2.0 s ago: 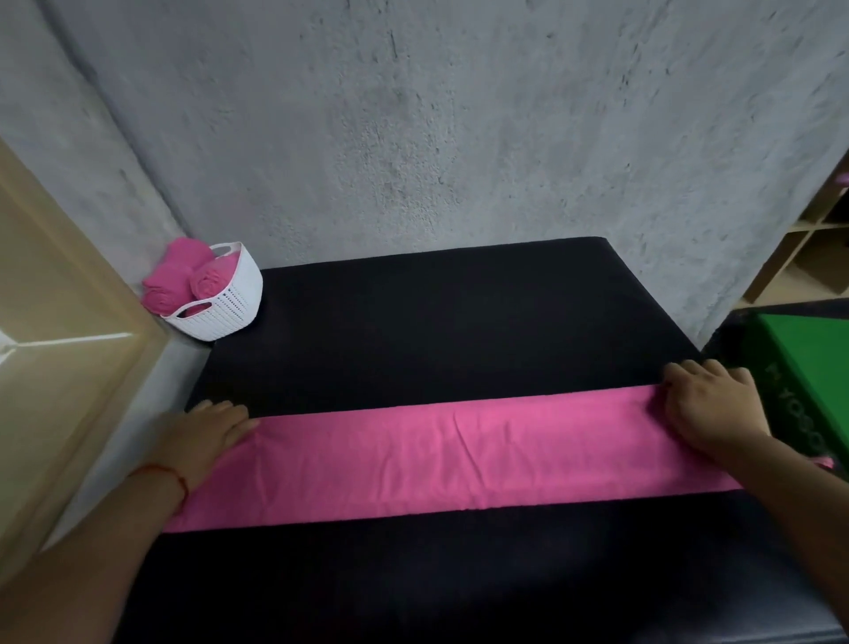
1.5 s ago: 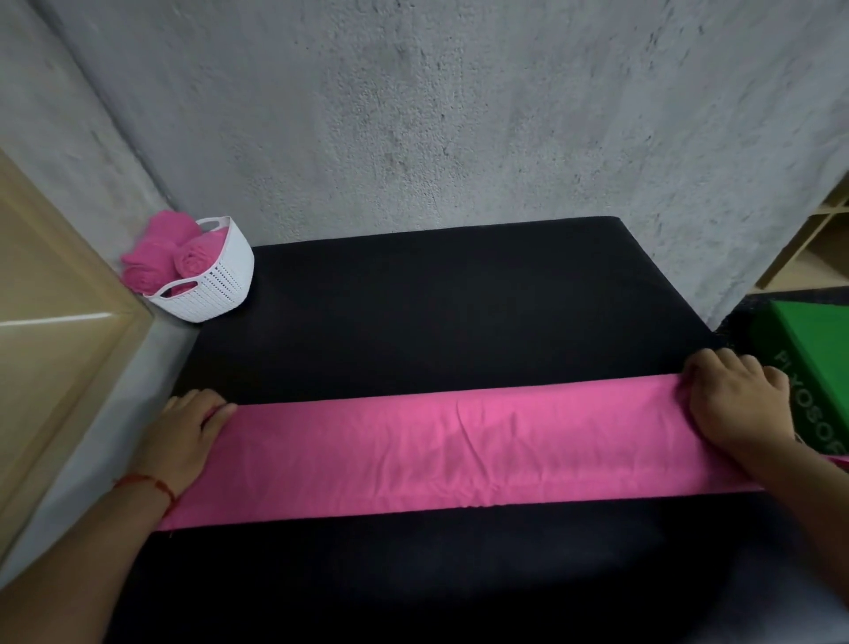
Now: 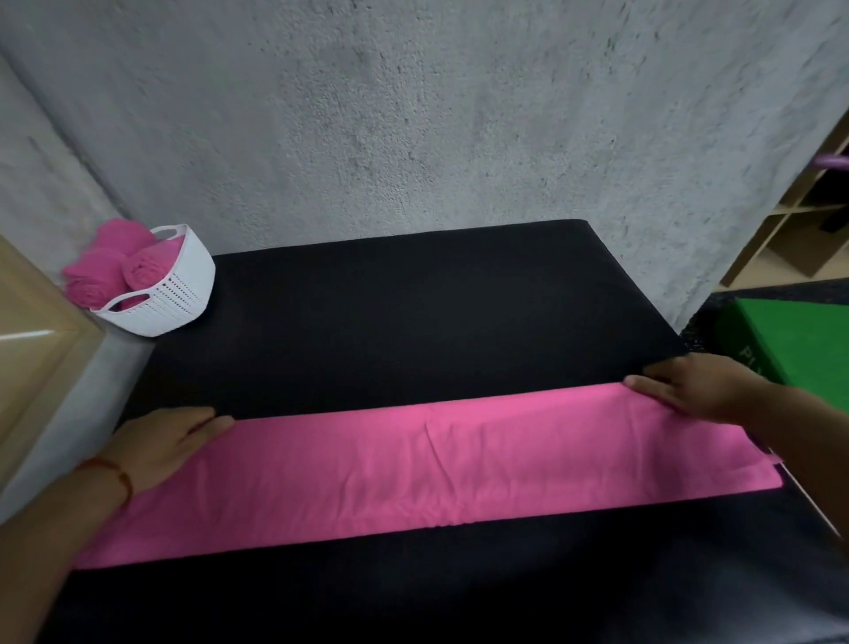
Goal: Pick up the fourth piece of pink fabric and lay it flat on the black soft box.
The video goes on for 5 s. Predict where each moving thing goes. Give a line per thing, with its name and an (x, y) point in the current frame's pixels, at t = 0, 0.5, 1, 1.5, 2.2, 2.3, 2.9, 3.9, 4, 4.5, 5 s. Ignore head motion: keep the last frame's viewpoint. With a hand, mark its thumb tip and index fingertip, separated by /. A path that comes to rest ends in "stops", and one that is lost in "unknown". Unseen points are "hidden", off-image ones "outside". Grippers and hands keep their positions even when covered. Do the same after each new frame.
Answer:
pink fabric towel: (438, 465) (438, 462) (423, 434) (405, 543) (407, 549) (422, 569) (433, 500) (432, 477) stops
left hand: (228, 420)/(211, 440) (164, 458)/(152, 468) outside outside outside outside (126, 492)/(111, 492) (401, 474)/(396, 425) (342, 481)/(340, 431) (165, 504)/(149, 458) (377, 479)/(357, 430)
right hand: (627, 377)/(646, 398) (680, 376)/(686, 391) (847, 336)/outside (732, 304)/(780, 339) outside outside (682, 392)/(690, 405) (456, 469)/(455, 418) (498, 478)/(499, 418) (672, 459)/(682, 398) (547, 465)/(552, 410)

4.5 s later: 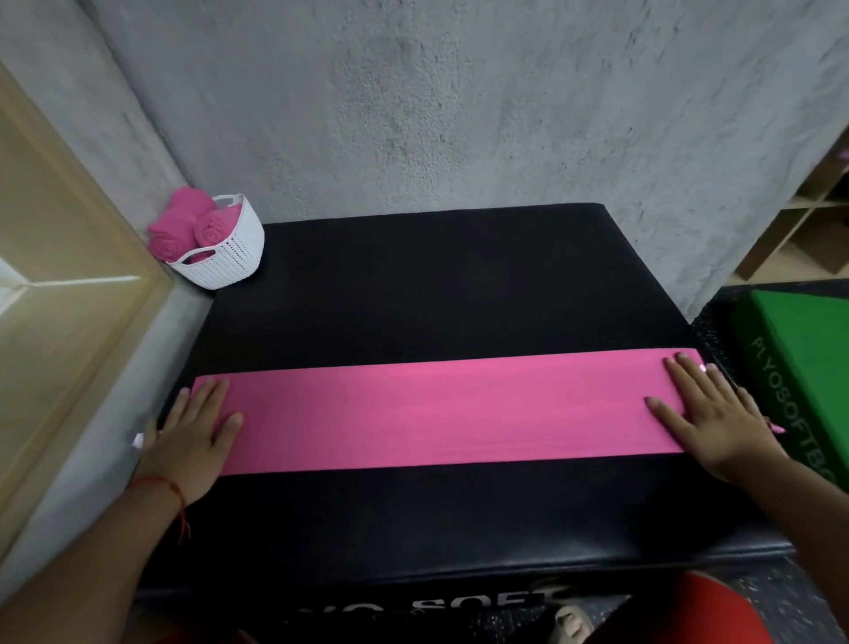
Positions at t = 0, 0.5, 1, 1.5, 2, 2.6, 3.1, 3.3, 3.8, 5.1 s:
pink fabric towel: (451, 412) (451, 412) (451, 412) (451, 412) (451, 412) (451, 412) (441, 411) (440, 414) (401, 407) (400, 381)
left hand: (232, 416)/(219, 381) (405, 404)/(389, 367) (398, 413)/(373, 366) (265, 391)/(235, 366) (261, 394)/(223, 365) (255, 392)/(222, 367) (254, 393)/(220, 367) (254, 393)/(219, 368) (253, 394)/(218, 368) (345, 379)/(331, 370)
right hand: (656, 402)/(671, 356) (547, 400)/(555, 360) (465, 419)/(475, 371) (661, 374)/(682, 347) (670, 384)/(689, 357) (756, 447)/(742, 431) (728, 422)/(733, 419) (727, 391)/(721, 376) (464, 446)/(464, 425) (518, 263)/(514, 255)

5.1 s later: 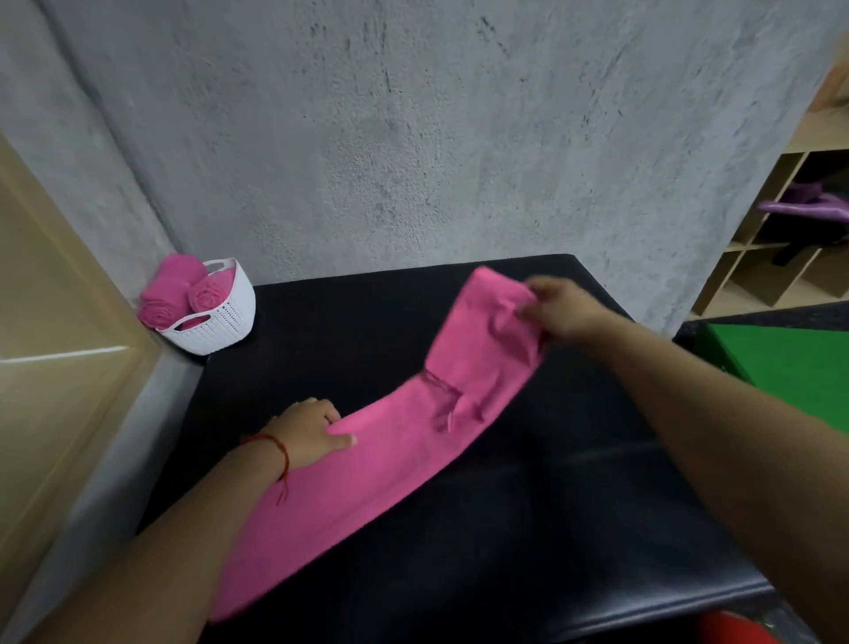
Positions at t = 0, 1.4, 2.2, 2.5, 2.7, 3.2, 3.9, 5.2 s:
pink fabric towel: (405, 436) (418, 422) (422, 427) (429, 431) (430, 428) (428, 423) (428, 416) (428, 409)
left hand: (356, 438)/(339, 429) (358, 589)/(378, 578) (388, 600)/(390, 589) (397, 604)/(405, 595) (400, 591)/(400, 591) (379, 581)/(414, 585) (410, 570)/(403, 569) (402, 554)/(404, 539)
right hand: (520, 312)/(515, 304) (476, 620)/(458, 562) (494, 598)/(477, 585) (500, 609)/(482, 591) (499, 584)/(484, 573) (502, 565)/(490, 571) (484, 562)/(477, 550) (486, 552)/(474, 534)

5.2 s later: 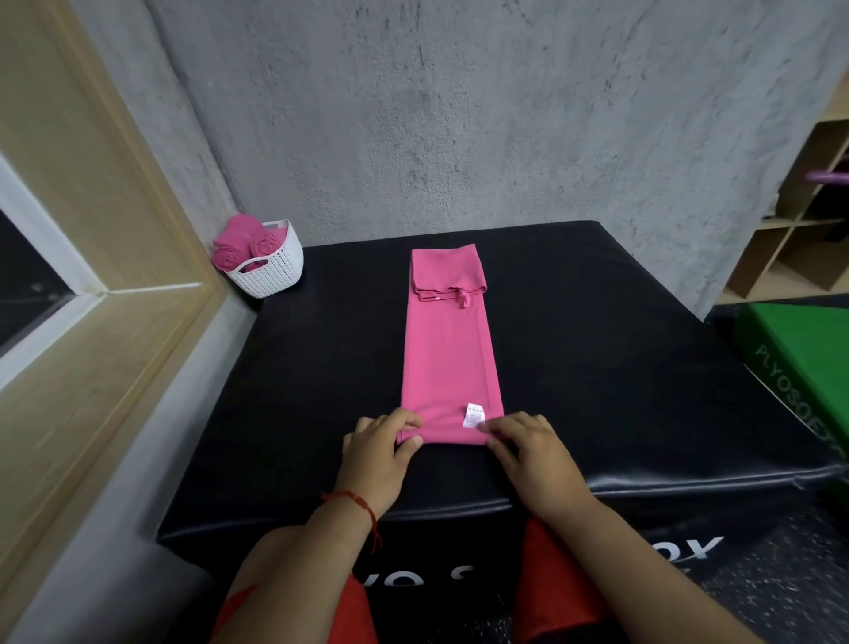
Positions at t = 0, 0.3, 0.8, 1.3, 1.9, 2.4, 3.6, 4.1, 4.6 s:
left hand: (418, 437)/(421, 426) (424, 433)/(413, 435) (413, 442)/(433, 440) (418, 435)/(424, 420) (416, 426)/(425, 418) (424, 438)/(431, 419) (424, 435)/(434, 410) (420, 405)/(412, 403) (421, 406)/(421, 398)
right hand: (490, 441)/(481, 427) (498, 435)/(491, 429) (501, 431)/(509, 436) (501, 431)/(501, 412) (507, 419)/(516, 426) (501, 438)/(505, 420) (496, 430)/(500, 403) (498, 406)/(501, 401) (501, 403)/(508, 403)

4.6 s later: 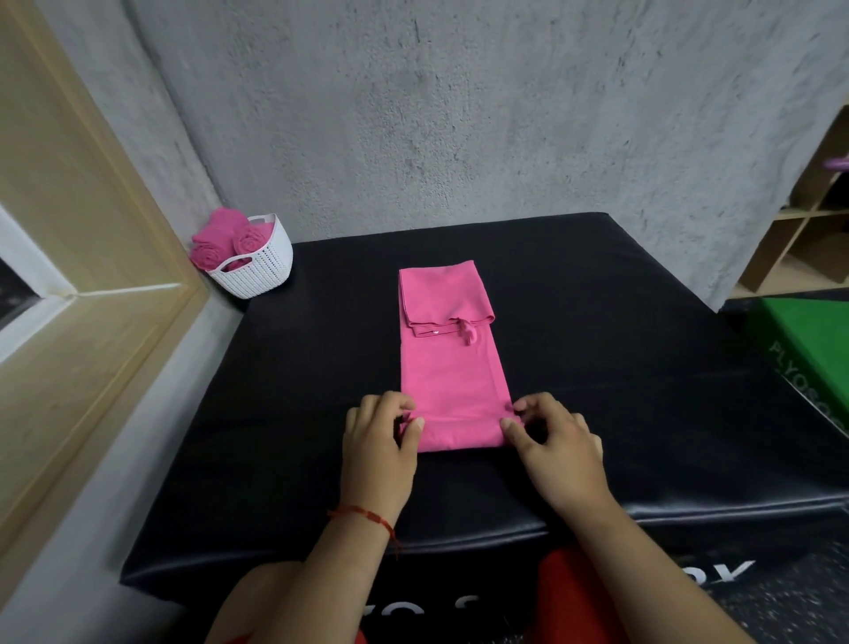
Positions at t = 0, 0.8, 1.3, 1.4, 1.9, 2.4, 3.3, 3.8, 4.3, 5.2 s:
left hand: (419, 423)/(420, 414) (422, 428)/(425, 407) (418, 418)/(416, 426) (418, 419)/(420, 412) (425, 434)/(425, 406) (420, 417)/(411, 420) (421, 416)/(414, 399) (417, 388)/(408, 407) (455, 370)/(449, 352) (410, 263)/(385, 272)
right hand: (509, 419)/(517, 418) (497, 426)/(508, 406) (495, 419)/(507, 412) (492, 421)/(502, 416) (496, 408)/(494, 408) (507, 405)/(509, 412) (486, 407)/(499, 392) (482, 377)/(509, 398) (478, 378)/(508, 392) (476, 371)/(508, 388)

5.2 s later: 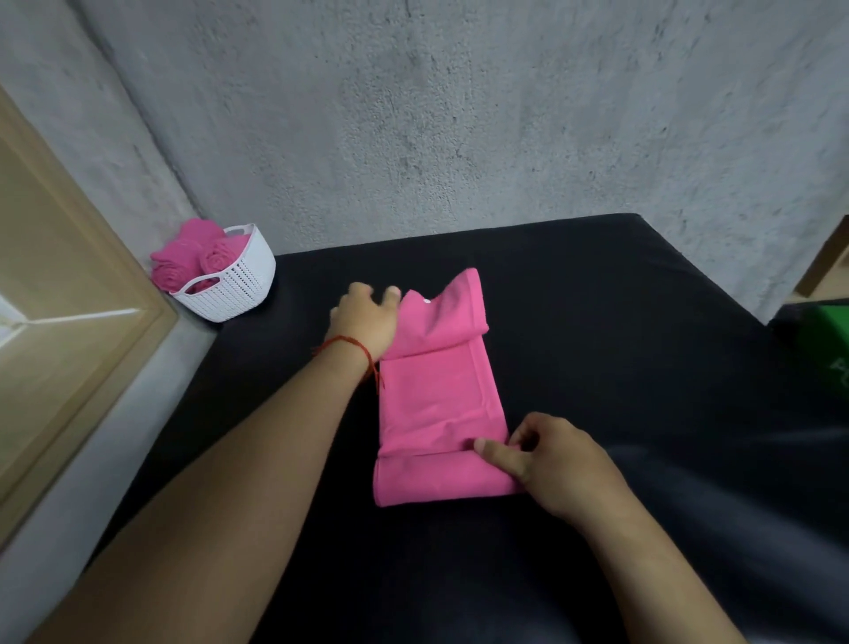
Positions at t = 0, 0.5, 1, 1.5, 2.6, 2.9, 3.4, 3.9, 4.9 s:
pink fabric towel: (435, 394) (443, 410) (434, 356) (439, 374) (431, 363) (426, 364) (424, 365) (421, 357) (420, 353)
left hand: (396, 286)/(370, 294) (440, 359)/(439, 343) (411, 200)/(382, 198) (437, 367)/(443, 363) (416, 468)/(412, 435) (410, 431)/(409, 442) (408, 467)/(405, 426) (403, 447)/(404, 411) (404, 442)/(402, 400)
right hand: (472, 435)/(516, 454) (473, 432)/(516, 451) (472, 433)/(518, 454) (473, 431)/(516, 450) (483, 410)/(514, 439) (485, 400)/(516, 441) (495, 391)/(512, 438) (462, 407)/(503, 437) (476, 375)/(507, 414)

